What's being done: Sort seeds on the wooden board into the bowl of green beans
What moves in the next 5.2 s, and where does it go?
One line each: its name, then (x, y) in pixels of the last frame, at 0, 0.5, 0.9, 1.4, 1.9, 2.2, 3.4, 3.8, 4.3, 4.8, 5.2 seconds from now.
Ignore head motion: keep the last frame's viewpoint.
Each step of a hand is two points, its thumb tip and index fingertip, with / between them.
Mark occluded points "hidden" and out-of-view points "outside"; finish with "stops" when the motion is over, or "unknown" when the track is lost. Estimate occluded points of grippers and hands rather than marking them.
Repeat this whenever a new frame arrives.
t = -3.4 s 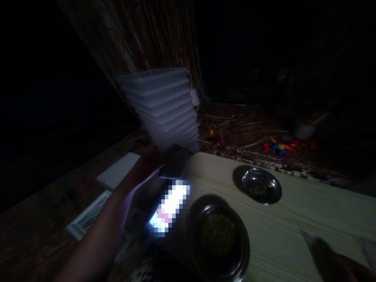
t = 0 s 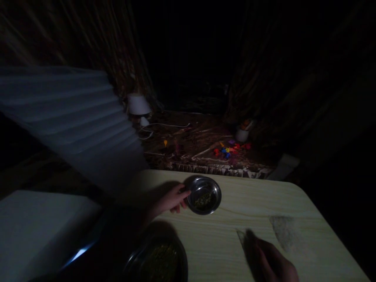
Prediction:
small steel bowl: (203, 195) (202, 192) (205, 187) (208, 188) (209, 188) (211, 190) stops
clear plastic scraper: (244, 245) (238, 239) (234, 234) (228, 227) (230, 234) (231, 236) stops
batch of mixed seeds: (202, 201) (202, 195) (206, 191) (207, 191) (207, 191) (209, 193) (210, 195) stops
left hand: (189, 190)/(187, 188) (191, 188)/(194, 184) (195, 185)/(197, 181) (195, 184)/(197, 180) (196, 185)/(198, 180) (198, 186)/(199, 181) (198, 189)/(202, 182) stops

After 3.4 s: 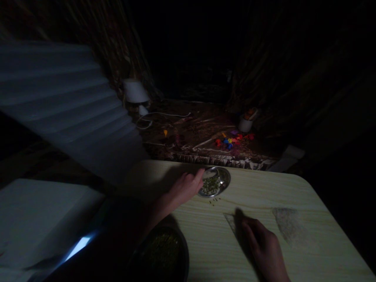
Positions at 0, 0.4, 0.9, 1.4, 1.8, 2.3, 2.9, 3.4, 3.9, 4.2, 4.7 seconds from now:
batch of mixed seeds: (211, 186) (211, 185) (210, 186) (210, 186) (210, 188) (211, 190) (211, 191) (212, 193) (213, 195) stops

